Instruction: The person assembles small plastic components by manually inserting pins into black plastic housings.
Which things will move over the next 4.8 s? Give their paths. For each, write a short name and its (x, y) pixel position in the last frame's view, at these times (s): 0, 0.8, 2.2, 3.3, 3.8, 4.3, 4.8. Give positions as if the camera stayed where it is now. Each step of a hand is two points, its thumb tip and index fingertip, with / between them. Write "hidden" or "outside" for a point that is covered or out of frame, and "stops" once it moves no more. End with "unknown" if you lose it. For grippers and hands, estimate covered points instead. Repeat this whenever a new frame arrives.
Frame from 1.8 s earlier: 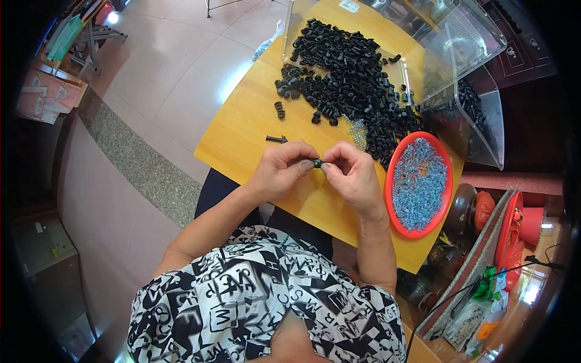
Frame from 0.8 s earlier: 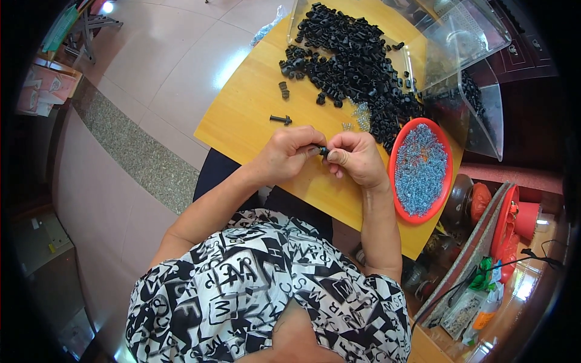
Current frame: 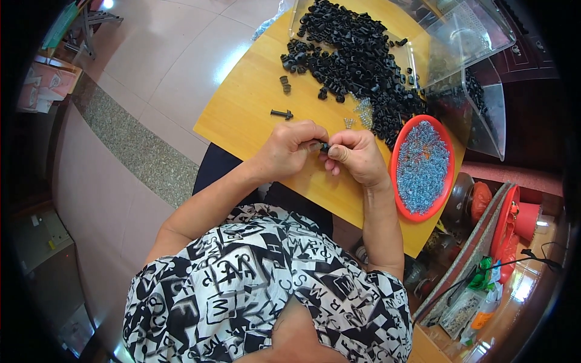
left hand: (315, 143)/(323, 142) (320, 141)/(324, 134) (319, 147)/(328, 145) (323, 160)/(331, 145) (325, 162)/(332, 149) (314, 131)/(315, 110) (314, 132)/(316, 116)
right hand: (329, 148)/(324, 151) (336, 138)/(333, 135) (326, 150)/(327, 141) (366, 137)/(367, 124) (357, 122)/(356, 113) (352, 130)/(353, 117) (349, 126)/(349, 124)

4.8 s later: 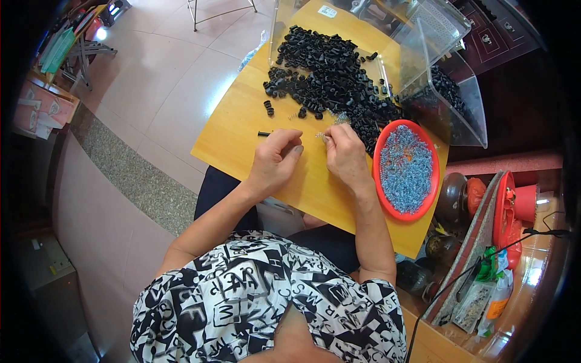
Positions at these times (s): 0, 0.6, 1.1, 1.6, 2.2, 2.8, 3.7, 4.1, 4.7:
small metal springs: (320, 136) (317, 142) (321, 146) (325, 140) (327, 141) (327, 140) (334, 135) (322, 142) (320, 144)
left hand: (298, 148)/(299, 133) (311, 141)/(312, 140) (316, 139)/(319, 135) (318, 138)/(323, 136) (320, 145)/(321, 140) (321, 144)/(323, 136) (306, 137)/(308, 126) (275, 89)/(276, 81) (282, 86)/(284, 82)
right hand: (330, 140)/(330, 138) (324, 146)/(326, 143) (321, 148)/(324, 142) (329, 141)/(326, 138) (333, 137)/(326, 144) (333, 138)/(326, 143) (342, 134)/(336, 139) (326, 143)/(323, 146) (325, 144)/(322, 146)

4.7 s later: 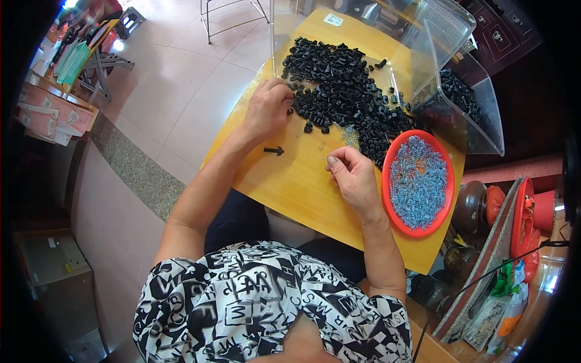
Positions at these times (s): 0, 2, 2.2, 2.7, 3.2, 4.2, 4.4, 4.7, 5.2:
black plastic housing: hidden (270, 156) (284, 155) (301, 155) (303, 157) (307, 166) stops
black plastic cap: hidden (289, 112) (297, 122) (321, 154) (314, 161) (311, 168) (311, 170) (310, 168) (307, 170)
left hand: (288, 101)/(290, 96) (261, 154)/(270, 148) (277, 154)/(286, 147) (294, 155)/(301, 150) (297, 156)/(304, 152) (305, 167)/(308, 165) stops
right hand: (331, 159)/(329, 161) (295, 125)/(296, 116) (320, 135)/(317, 132) (326, 154)/(322, 147) (318, 160)/(318, 154) (314, 169)/(315, 167) (313, 169)/(314, 165) (311, 170)/(313, 166) (307, 172)/(310, 167)

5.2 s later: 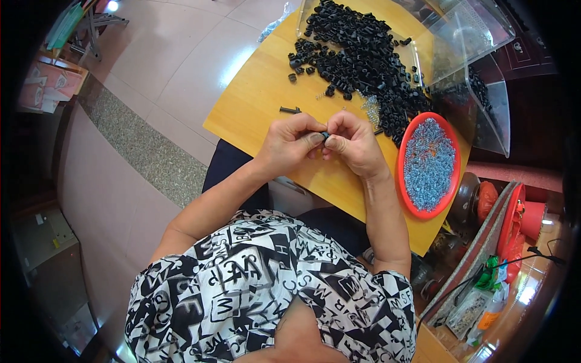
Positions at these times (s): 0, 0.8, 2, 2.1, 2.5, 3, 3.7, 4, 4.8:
black plastic housing: hidden hidden hidden hidden hidden hidden (315, 117) (310, 132) (305, 126)
small metal spring: (320, 96) hidden hidden hidden (331, 111) (331, 111) (325, 118) hidden hidden
left hand: (321, 136)/(325, 134) (323, 149)/(327, 134) (302, 83)/(303, 77) (301, 77)/(304, 70) (296, 71)/(298, 65) (288, 77)/(292, 72) (313, 121)/(319, 108) (306, 136)/(311, 124) (307, 132)/(309, 120)
right hand: (328, 138)/(330, 134) (490, 100)/(482, 92) (338, 106)/(337, 105) (341, 111)/(340, 109) (331, 115)/(334, 109) (331, 112)/(327, 108) (326, 121)/(325, 117) (330, 119)/(331, 114) (335, 99)/(333, 92)

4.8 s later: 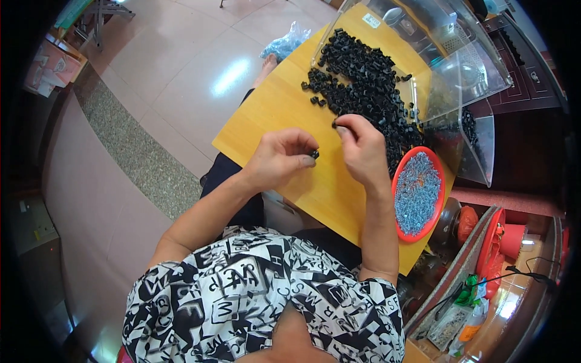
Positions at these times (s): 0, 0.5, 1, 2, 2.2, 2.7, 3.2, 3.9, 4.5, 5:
black plastic housing: (313, 154) (332, 158) (333, 160) (334, 170) (334, 169) hidden hidden hidden hidden hidden
black plastic cap: (335, 125) (351, 162) (346, 163) (339, 171) (338, 170) hidden hidden hidden hidden hidden
left hand: (314, 160)/(317, 149) (331, 162)/(333, 155) (333, 163)/(335, 157) (330, 171)/(336, 168) (333, 171)/(337, 168) (330, 175)/(335, 161) (320, 167)/(324, 158) (327, 98)/(334, 90) (326, 106)/(335, 102) (364, 104)/(364, 106)
right hand: (342, 131)/(340, 124) (355, 163)/(352, 155) (350, 164)/(351, 157) (340, 171)/(344, 169) (337, 173)/(340, 168) (471, 149)/(464, 147) (347, 148)/(355, 143) (347, 154)/(347, 149) (344, 154)/(345, 148) (343, 157)/(344, 150)

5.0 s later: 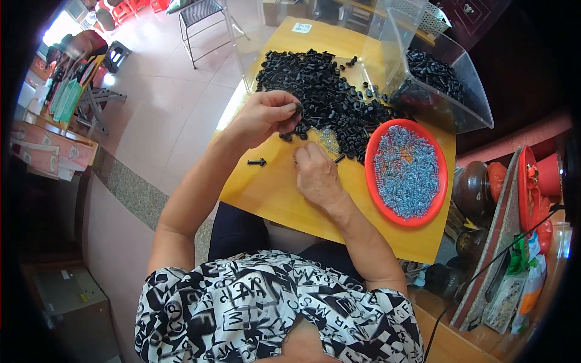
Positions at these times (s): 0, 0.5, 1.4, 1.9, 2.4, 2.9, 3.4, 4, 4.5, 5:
handful of black plastic parts: hidden hidden (336, 72) (342, 70) (283, 120) (277, 131) (276, 132) (264, 141) stops
left hand: (294, 110)/(295, 112) (434, 55)/(429, 66) (352, 91)/(346, 76) (349, 73)/(340, 71) (293, 127)/(282, 122) (285, 135)/(283, 133) (276, 146)/(278, 141) (240, 144)/(241, 142) (241, 156)/(240, 151) (252, 151)/(251, 140)

